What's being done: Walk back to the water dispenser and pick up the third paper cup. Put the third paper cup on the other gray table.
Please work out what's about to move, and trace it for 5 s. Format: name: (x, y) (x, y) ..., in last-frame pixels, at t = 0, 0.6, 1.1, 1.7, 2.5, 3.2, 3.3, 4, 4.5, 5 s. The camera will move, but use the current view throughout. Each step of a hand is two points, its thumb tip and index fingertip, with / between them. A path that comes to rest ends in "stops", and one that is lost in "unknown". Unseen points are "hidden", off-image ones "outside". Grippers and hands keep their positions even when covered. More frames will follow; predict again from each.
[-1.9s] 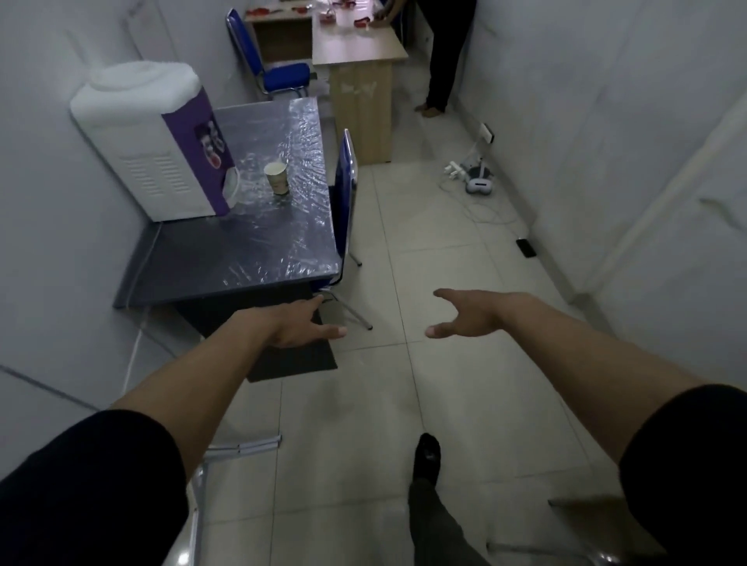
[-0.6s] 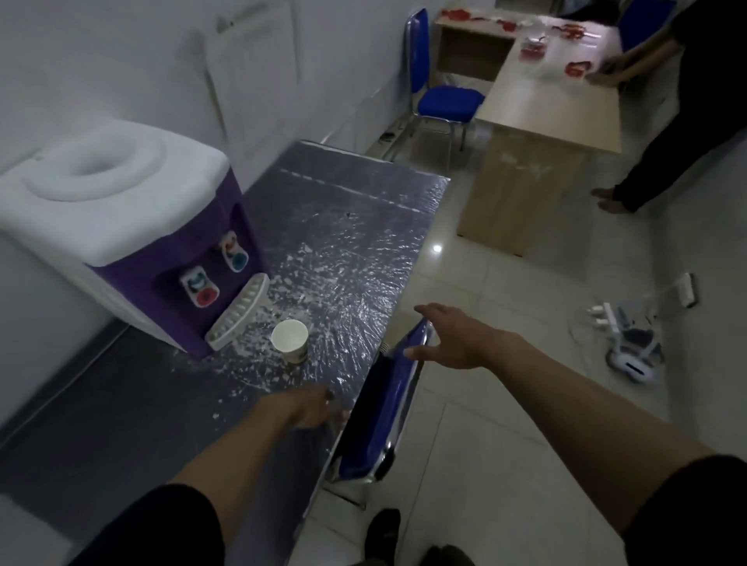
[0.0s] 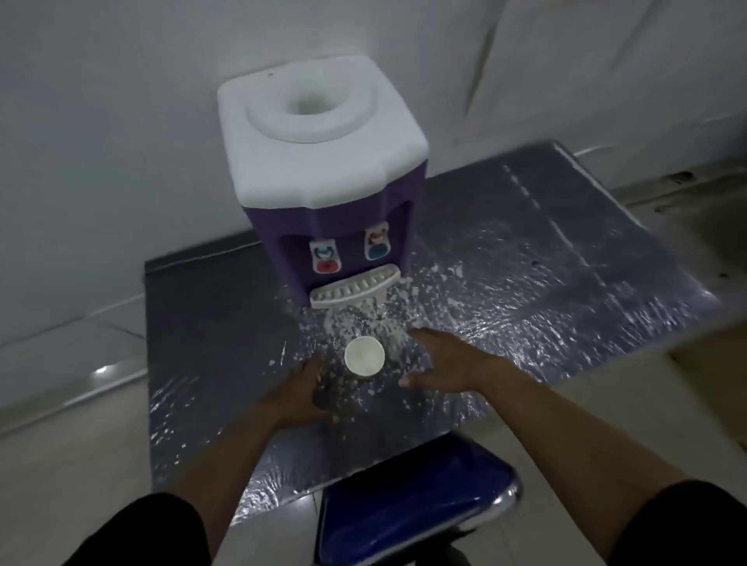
printed paper cup: (364, 358) (364, 358) (366, 360) (349, 342) outside hidden hidden hidden hidden hidden
left hand: (341, 421)/(316, 350) (369, 397)/(352, 356) (374, 385)/(354, 357) (352, 370)/(341, 340) outside unknown
right hand: (401, 383)/(410, 325) (392, 380)/(381, 331) (370, 382)/(359, 348) (352, 370)/(341, 329) outside unknown

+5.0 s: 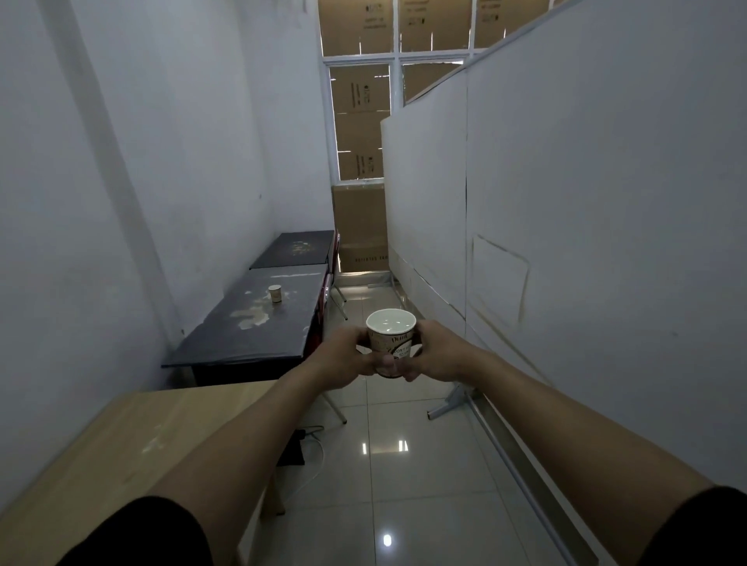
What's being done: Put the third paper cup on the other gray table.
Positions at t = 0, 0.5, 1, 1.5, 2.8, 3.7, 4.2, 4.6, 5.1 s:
printed paper cup: (391, 340) (394, 267) (386, 238) (374, 212) (359, 194) (353, 186) (346, 184) (332, 186) (307, 195)
left hand: (391, 361)/(392, 343) (395, 278)/(394, 268) (387, 246)/(385, 240) (373, 219)/(374, 214) (358, 199)/(359, 196) (353, 189)/(353, 187) (346, 186)/(345, 186) (333, 188)/(331, 188) (310, 198)/(308, 197)
right hand: (398, 373)/(387, 330) (398, 286)/(391, 263) (387, 252)/(382, 236) (373, 222)/(370, 212) (359, 201)/(357, 195) (354, 191)/(352, 187) (346, 189)/(344, 185) (334, 188)/(331, 186) (311, 198)/(306, 196)

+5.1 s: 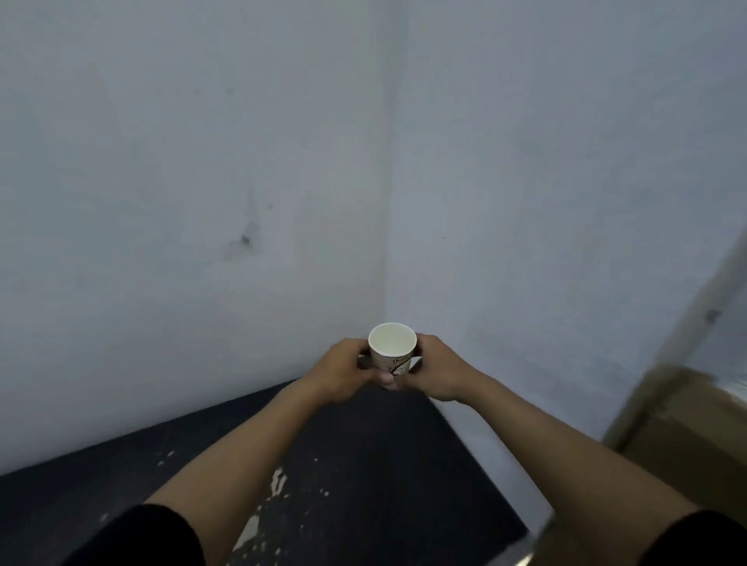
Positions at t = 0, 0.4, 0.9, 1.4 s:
printed paper cup: (392, 349) (268, 393) (197, 480) (202, 531)
left hand: (387, 381)/(390, 361) (278, 424)/(268, 403) (206, 514)/(195, 491) (207, 560)/(197, 530)
right hand: (390, 384)/(385, 351) (278, 428)/(263, 395) (202, 517)/(189, 474) (200, 563)/(191, 524)

